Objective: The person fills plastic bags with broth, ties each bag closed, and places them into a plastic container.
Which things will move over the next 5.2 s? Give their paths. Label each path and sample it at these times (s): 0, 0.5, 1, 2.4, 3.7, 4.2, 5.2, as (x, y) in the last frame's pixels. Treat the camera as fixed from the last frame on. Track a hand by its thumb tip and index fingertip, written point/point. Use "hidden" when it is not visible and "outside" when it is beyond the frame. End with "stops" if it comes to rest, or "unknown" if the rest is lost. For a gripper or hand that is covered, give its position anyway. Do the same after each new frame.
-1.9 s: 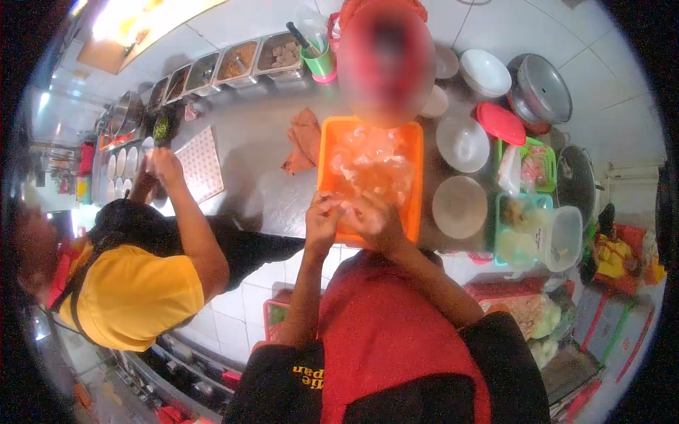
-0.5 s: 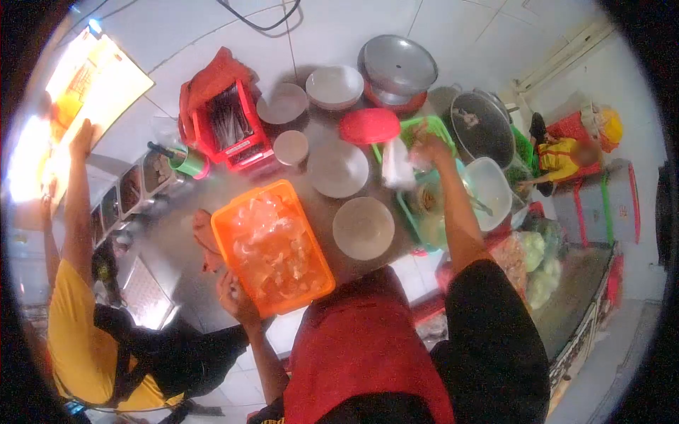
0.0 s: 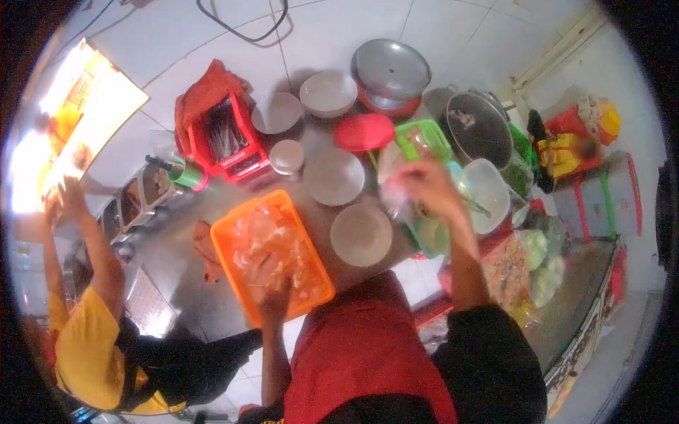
red-printed pack of plastic bags: (398, 193) (352, 262) (415, 219) (326, 189) (330, 185) stops
clear plastic broth bag: hidden hidden hidden (257, 274) (357, 278) (355, 252) (361, 252)
left hand: (290, 272)/(272, 256) (348, 265)/(337, 235) (350, 186)/(341, 169) (259, 274)/(259, 266) (350, 270)/(348, 267) (336, 254)/(339, 250) (340, 252)/(340, 246)
right hand: (399, 183)/(396, 181) (363, 256)/(359, 246) (435, 214)/(425, 216) (328, 199)/(335, 177) (365, 273)/(369, 271) (368, 255)/(365, 254) (369, 258)/(369, 254)

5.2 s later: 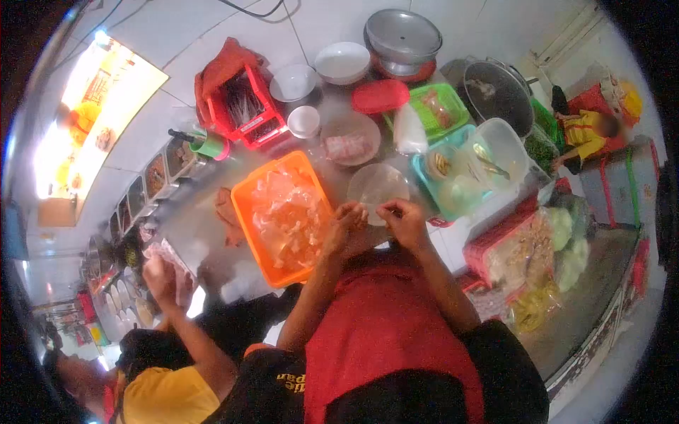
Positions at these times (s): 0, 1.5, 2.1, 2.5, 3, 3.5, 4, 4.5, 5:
clear plastic broth bag: (375, 207) (371, 213) (373, 221) (378, 219) (360, 230) (253, 243) (286, 174) (277, 181) (274, 188)
left hand: (355, 208)/(355, 202) (366, 213)/(362, 208) (362, 216)/(360, 212) (373, 222)/(374, 208) (349, 224)/(352, 219) (247, 243)/(248, 244) (280, 161)/(276, 157) (258, 176)/(256, 178) (239, 188)/(240, 191)
right hand: (382, 212)/(383, 208) (386, 212)/(383, 203) (385, 210)/(383, 204) (390, 214)/(388, 203) (383, 198)/(382, 189) (294, 184)/(296, 181) (296, 156)/(301, 150) (286, 157)/(290, 149) (300, 156)/(302, 152)

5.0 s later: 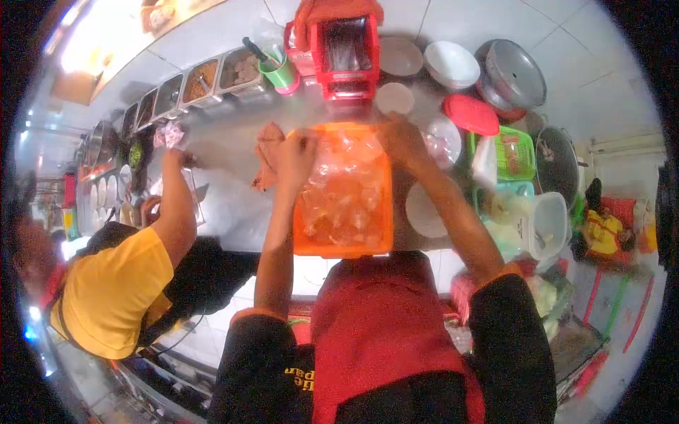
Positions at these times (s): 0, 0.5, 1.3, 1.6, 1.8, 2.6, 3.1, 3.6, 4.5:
clear plastic measuring jug: (503, 237) (503, 237) (503, 237) (498, 237) (498, 240) (512, 256) (591, 195) (577, 194) (554, 194)
clear plastic broth bag: (345, 154) (358, 224) (378, 241) (406, 246) (443, 272) (446, 254) (460, 226) (457, 232) (444, 217)
left hand: (313, 137)/(311, 140) (347, 234)/(350, 230) (365, 244)/(371, 232) (395, 252)/(401, 244) (432, 277)/(436, 272) (440, 260)/(439, 253) (455, 231)/(455, 223) (454, 235)/(455, 231) (437, 218)/(439, 214)
right hand: (382, 133)/(383, 129) (370, 225)/(372, 217) (384, 245)/(380, 233) (495, 252)/(499, 242) (500, 277)/(509, 267) (520, 288)/(527, 281) (606, 218)/(607, 212) (546, 184)/(547, 178) (562, 208)/(559, 207)

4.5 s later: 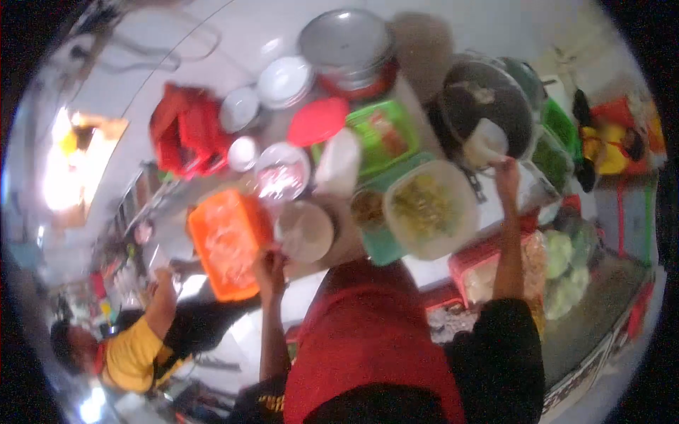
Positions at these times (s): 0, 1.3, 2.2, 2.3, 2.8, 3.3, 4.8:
clear plastic measuring jug: (485, 144) (296, 266) (291, 264) (290, 263) (284, 261) (280, 260) (376, 254)
left hand: (280, 252)/(278, 249) (294, 254)/(299, 238) (282, 258)/(290, 241) (281, 256)/(289, 238) (283, 251)/(291, 234) (285, 249)/(291, 231) (281, 240)/(288, 226)
right hand: (498, 159)/(497, 158) (329, 281)/(331, 267) (317, 277)/(322, 260) (316, 276)/(320, 258) (310, 273)/(312, 252) (305, 270)/(308, 251) (394, 275)/(408, 259)

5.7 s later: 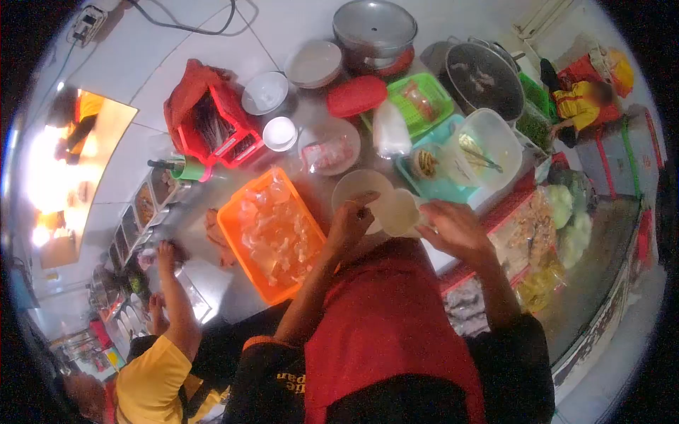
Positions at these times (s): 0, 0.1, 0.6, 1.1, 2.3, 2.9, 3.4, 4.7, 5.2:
clear plastic measuring jug: (398, 212) (394, 211) (425, 202) (448, 195) stops
clear plastic broth bag: (370, 206) (369, 206) (368, 203) (367, 202) (364, 207) (377, 203) (379, 189) (293, 235) (287, 247)
left hand: (367, 216)/(375, 199) (367, 216)/(375, 199) (359, 209)/(363, 192) (354, 204)/(358, 187) (354, 204)/(349, 203) (374, 201)/(369, 190) (375, 195)/(374, 188) (280, 240)/(279, 233) (274, 247)/(271, 244)
right hand: (423, 228)/(425, 211) (418, 227)/(421, 209) (449, 220)/(452, 208) (463, 216)/(468, 209) (371, 201)/(374, 193) (377, 189)/(380, 186) (390, 186)/(385, 175) (289, 231)/(292, 234) (272, 240)/(274, 236)

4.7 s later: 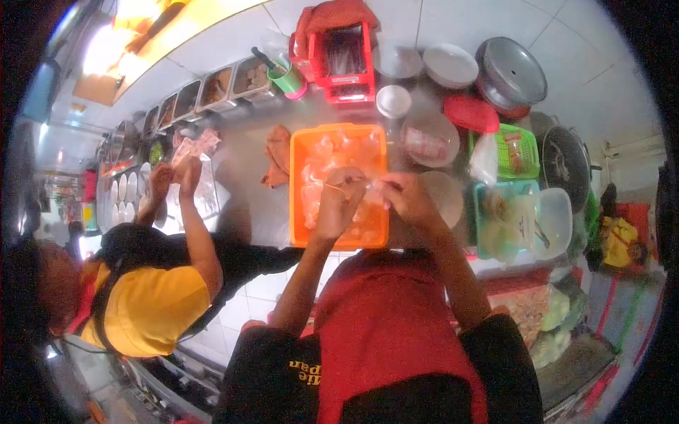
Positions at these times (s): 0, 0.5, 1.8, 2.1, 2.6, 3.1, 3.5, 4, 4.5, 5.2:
clear plastic broth bag: (370, 193) (355, 200) (346, 208) (345, 207) (343, 209) (342, 205) (333, 203) (318, 192) (347, 174) (347, 174)
left hand: (363, 189)/(368, 183) (346, 193)/(345, 189) (341, 202)/(344, 200) (341, 204)/(345, 200) (345, 202)/(345, 199) (343, 201)/(343, 199) (338, 197)/(341, 182) (318, 196)/(326, 200) (416, 191)/(417, 192) (443, 199)/(437, 194)
right hand: (380, 186)/(376, 190) (360, 184)/(360, 182) (344, 204)/(353, 204) (349, 207)/(359, 204) (352, 211)/(354, 206) (354, 204)/(357, 202) (345, 207)/(347, 202) (439, 145)/(447, 135) (444, 147)/(445, 142) (460, 207)/(459, 213)

